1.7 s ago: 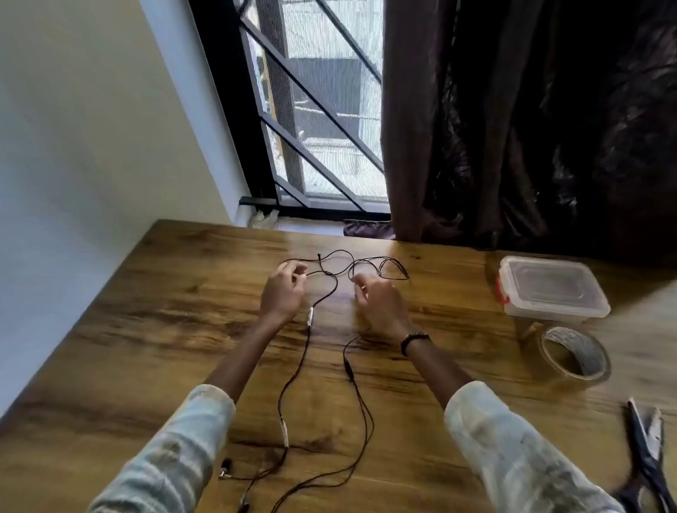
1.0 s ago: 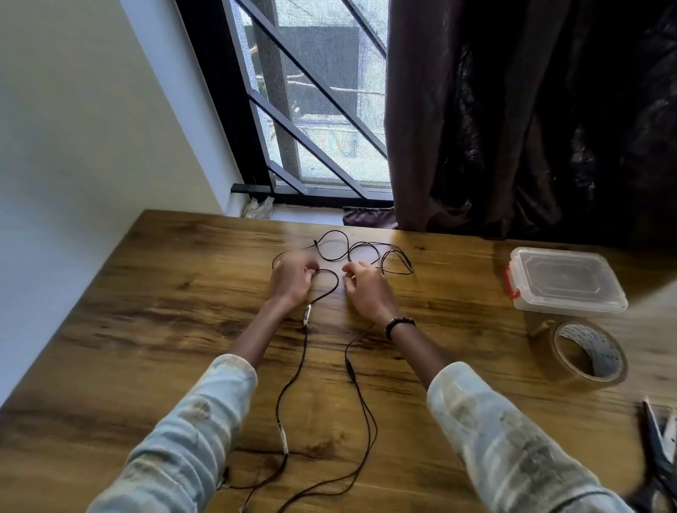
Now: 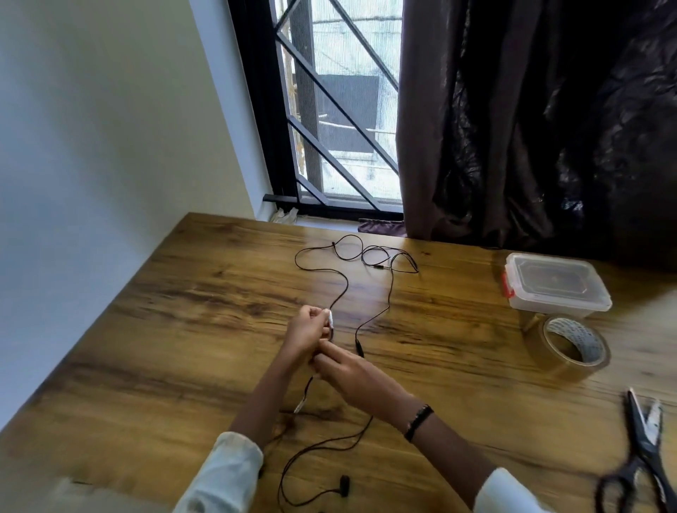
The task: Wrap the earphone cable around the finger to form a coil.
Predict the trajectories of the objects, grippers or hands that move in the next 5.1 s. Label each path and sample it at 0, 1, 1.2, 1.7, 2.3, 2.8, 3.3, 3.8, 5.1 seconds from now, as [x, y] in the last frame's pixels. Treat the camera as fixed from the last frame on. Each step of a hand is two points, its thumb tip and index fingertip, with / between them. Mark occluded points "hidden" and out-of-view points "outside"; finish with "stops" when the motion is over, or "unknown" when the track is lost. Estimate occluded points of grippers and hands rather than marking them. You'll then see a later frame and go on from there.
black earphones with silver earbuds: [327, 336] [388, 284] [460, 257] [432, 241] [489, 187] [472, 151] [408, 194] [400, 202] [409, 228]
left hand: [326, 311]/[326, 316] [361, 258]/[372, 257] [330, 239]/[346, 237] [379, 193]/[387, 211] [380, 199]/[398, 216] [370, 195]/[391, 213] [388, 189]/[410, 209] [394, 181]/[416, 203] [399, 204]/[426, 159]
right hand: [318, 371]/[309, 362] [395, 215]/[378, 202] [511, 158]/[493, 142] [447, 229]/[425, 222] [489, 184]/[476, 170] [489, 145]/[474, 145] [426, 182]/[408, 180] [411, 202]/[394, 194] [409, 246]/[401, 253]

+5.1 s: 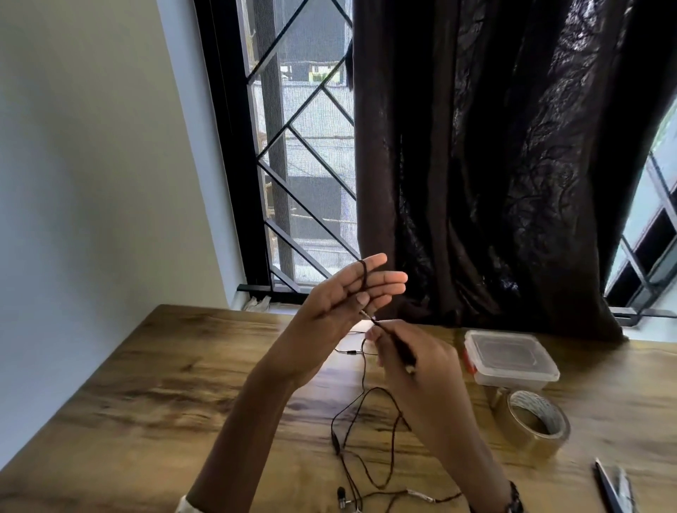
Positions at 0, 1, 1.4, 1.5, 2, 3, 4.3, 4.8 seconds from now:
black earphones with silver earbuds: [372, 315] [386, 308] [385, 313] [385, 314] [379, 300] [364, 295] [381, 309] [363, 293]
left hand: [362, 296]/[380, 260] [378, 301]/[421, 303] [388, 305]/[418, 303] [385, 307]/[416, 308] [373, 288]/[401, 293] [362, 286]/[382, 258] [387, 313]/[422, 303] [369, 304]/[386, 265]
right hand: [374, 331]/[367, 338] [397, 278]/[395, 285] [400, 282]/[389, 290] [399, 285]/[386, 291] [398, 292]/[380, 293] [378, 345]/[364, 355] [401, 292]/[387, 307] [375, 339]/[365, 360]

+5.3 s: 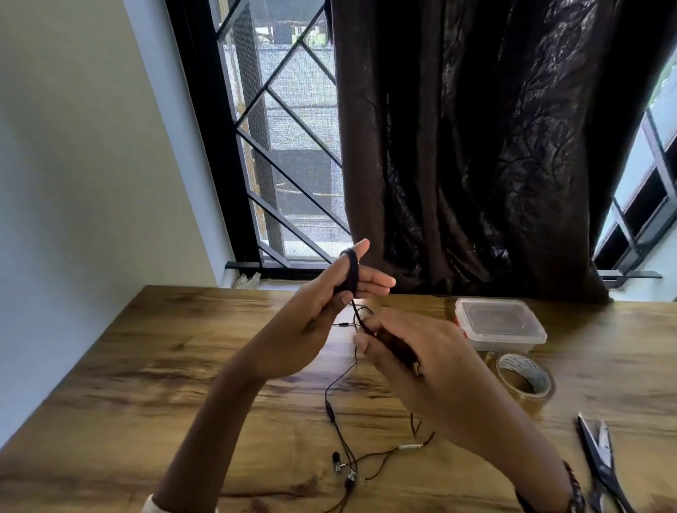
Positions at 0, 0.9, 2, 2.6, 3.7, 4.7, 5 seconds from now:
black earphones with silver earbuds: [352, 275] [369, 283] [363, 280] [381, 297] [352, 279] [376, 322] [380, 305]
left hand: [346, 291]/[360, 245] [366, 272]/[404, 285] [356, 294]/[376, 252] [374, 304]/[401, 316] [356, 292]/[381, 257] [371, 326]/[400, 328] [378, 311]/[415, 311]
right hand: [360, 337]/[358, 350] [384, 261]/[380, 275] [370, 327]/[373, 343] [392, 271]/[393, 283] [371, 304]/[359, 326] [380, 297]/[391, 308] [385, 281]/[393, 294]

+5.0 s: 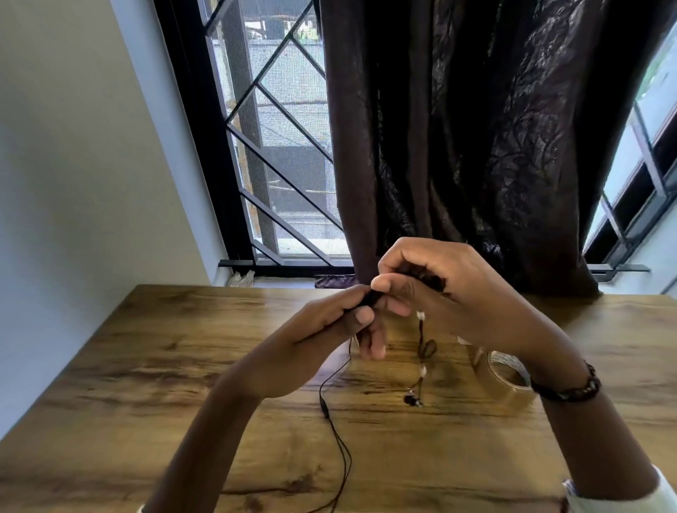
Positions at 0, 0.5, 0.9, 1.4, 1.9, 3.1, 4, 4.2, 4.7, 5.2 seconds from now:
black earphones with silver earbuds: [370, 301] [365, 281] [333, 258] [360, 287] [362, 306] [362, 309] [351, 286] [333, 279] [344, 295] [360, 314]
left hand: [368, 308]/[406, 307] [353, 277]/[391, 273] [338, 267]/[361, 239] [360, 297]/[381, 271] [363, 312]/[392, 303] [360, 309]/[393, 323] [333, 265]/[357, 272] [324, 262]/[348, 258] [346, 300]/[366, 286] [355, 308]/[393, 319]
right hand: [374, 278]/[383, 290] [380, 272]/[368, 289] [352, 321]/[343, 340] [368, 319]/[364, 323] [387, 303]/[384, 301] [377, 287]/[368, 273] [363, 315]/[349, 326] [348, 335]/[333, 343] [371, 334]/[358, 332] [378, 283]/[366, 289]

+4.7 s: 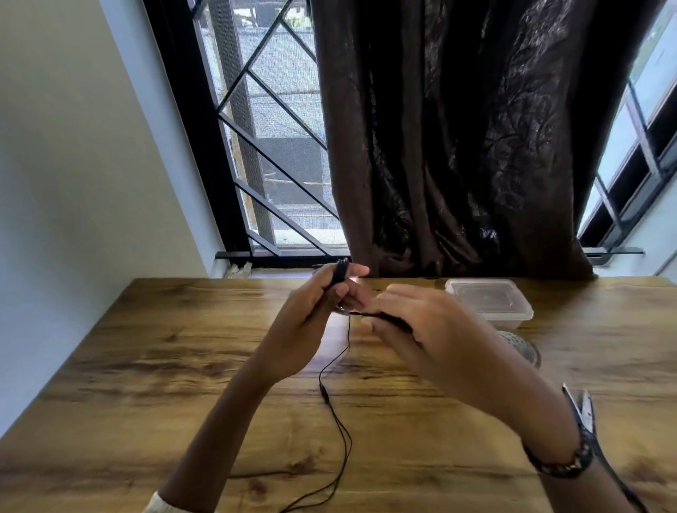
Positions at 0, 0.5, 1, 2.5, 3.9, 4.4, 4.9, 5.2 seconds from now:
black earphones with silver earbuds: [340, 279] [356, 297] [354, 296] [368, 302] [370, 317] [374, 322] [374, 325] [365, 326]
left hand: [342, 284]/[362, 270] [351, 291]/[388, 301] [351, 304]/[385, 279] [359, 274]/[360, 299] [364, 293]/[371, 324] [369, 296]/[376, 327] [367, 294]/[389, 314] [355, 293]/[373, 320]
right hand: [366, 315]/[354, 314] [373, 264]/[361, 271] [393, 254]/[378, 256] [381, 293]/[369, 278] [378, 310]/[369, 296] [382, 314]/[376, 300] [379, 315]/[384, 285] [373, 320]/[369, 293]

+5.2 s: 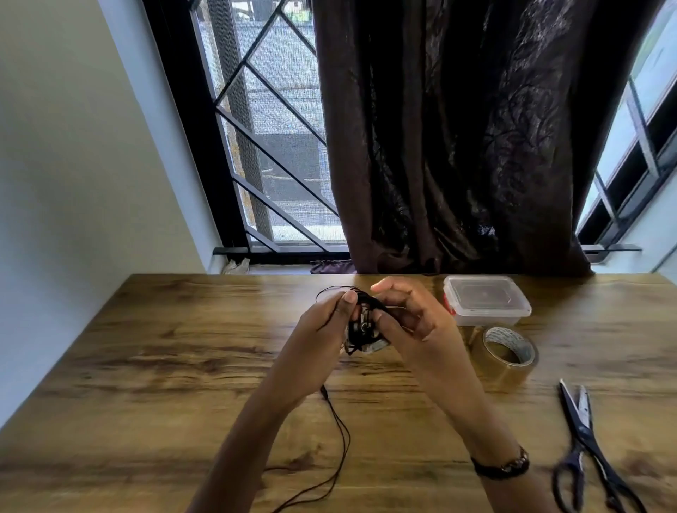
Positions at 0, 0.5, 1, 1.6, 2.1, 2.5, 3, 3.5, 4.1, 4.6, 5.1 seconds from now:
black earphones with silver earbuds: [365, 322] [366, 325] [377, 336] [376, 340] [375, 325] [380, 326] [382, 319] [381, 320] [367, 318] [364, 320] [363, 322]
left hand: [355, 289]/[373, 316] [359, 290]/[369, 325] [363, 308]/[364, 339] [367, 317]/[386, 320] [370, 312]/[381, 282] [373, 311]/[382, 285] [365, 306]/[378, 268] [358, 303]/[378, 280] [357, 305]/[367, 295] [361, 307]/[363, 311] [366, 306]/[374, 318]
right hand: [372, 316]/[369, 289] [379, 314]/[375, 306] [392, 307]/[384, 308] [395, 302]/[391, 307] [393, 289]/[387, 294] [392, 280]/[394, 292] [403, 285]/[385, 291] [381, 287]/[370, 300] [362, 319]/[382, 262] [379, 311]/[379, 303] [361, 324]/[373, 310]

